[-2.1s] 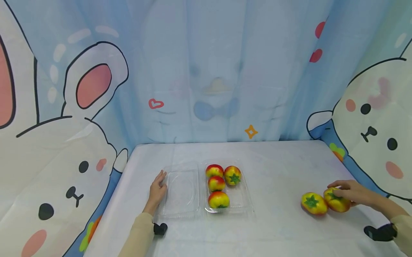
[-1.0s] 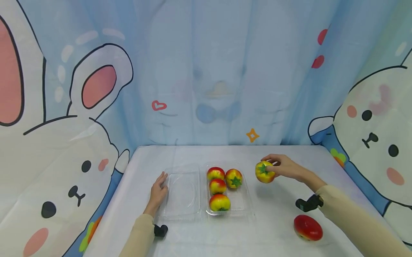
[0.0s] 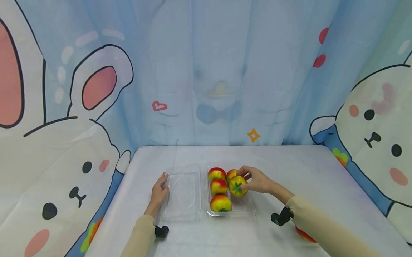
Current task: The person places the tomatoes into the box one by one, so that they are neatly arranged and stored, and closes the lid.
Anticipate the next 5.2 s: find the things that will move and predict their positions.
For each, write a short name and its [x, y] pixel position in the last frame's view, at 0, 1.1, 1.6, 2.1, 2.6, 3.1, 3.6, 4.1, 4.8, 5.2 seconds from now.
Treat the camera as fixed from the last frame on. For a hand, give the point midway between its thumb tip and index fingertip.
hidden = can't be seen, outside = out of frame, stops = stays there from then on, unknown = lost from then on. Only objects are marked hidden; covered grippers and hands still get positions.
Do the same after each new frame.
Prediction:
red and yellow tomato: [305, 235] [305, 235] [305, 235] [305, 235] [305, 235] [305, 235] [305, 235] [310, 230] [308, 231] [300, 217]
right hand: [248, 180] [248, 187] [248, 186] [261, 175] [284, 176] [306, 195] [313, 207] [316, 216] [313, 218] [306, 209]

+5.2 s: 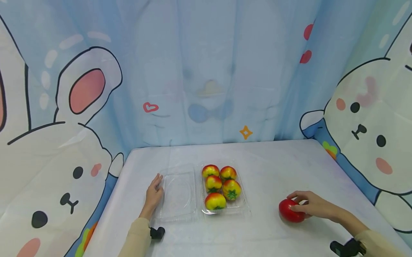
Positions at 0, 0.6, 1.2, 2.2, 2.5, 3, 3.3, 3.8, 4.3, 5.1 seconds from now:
red and yellow tomato: [292, 211] [284, 200] [285, 196] [283, 186] [277, 178] [261, 172] [255, 172] [247, 175] [239, 180] [238, 195]
right hand: [298, 202] [291, 191] [292, 188] [290, 181] [285, 172] [270, 165] [264, 164] [255, 168] [248, 173] [246, 187]

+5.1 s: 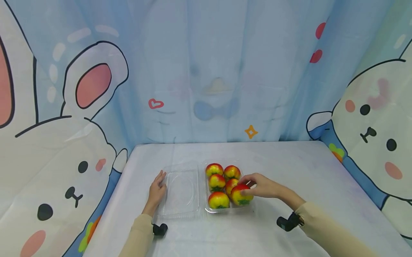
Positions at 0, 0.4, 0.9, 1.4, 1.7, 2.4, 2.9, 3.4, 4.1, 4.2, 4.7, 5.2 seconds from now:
right hand: [250, 187] [248, 191] [248, 194] [247, 193] [248, 191] [257, 182] [258, 183] [259, 184] [265, 186] [266, 186] [270, 186] [271, 187]

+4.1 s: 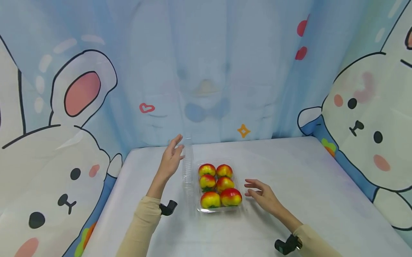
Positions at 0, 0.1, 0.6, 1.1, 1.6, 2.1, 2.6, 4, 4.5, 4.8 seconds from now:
left hand: [194, 139] [197, 139] [210, 141] [222, 146] [229, 150] [233, 155] [234, 159] [233, 162] stops
right hand: [256, 184] [258, 184] [262, 184] [262, 185] [261, 178] [262, 170] [257, 162] [241, 159] [242, 160] [244, 166]

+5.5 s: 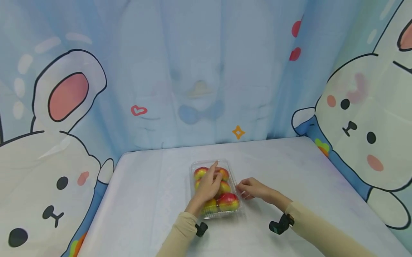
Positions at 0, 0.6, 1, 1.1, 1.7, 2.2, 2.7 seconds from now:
right hand: [247, 187] [251, 204] [251, 209] stops

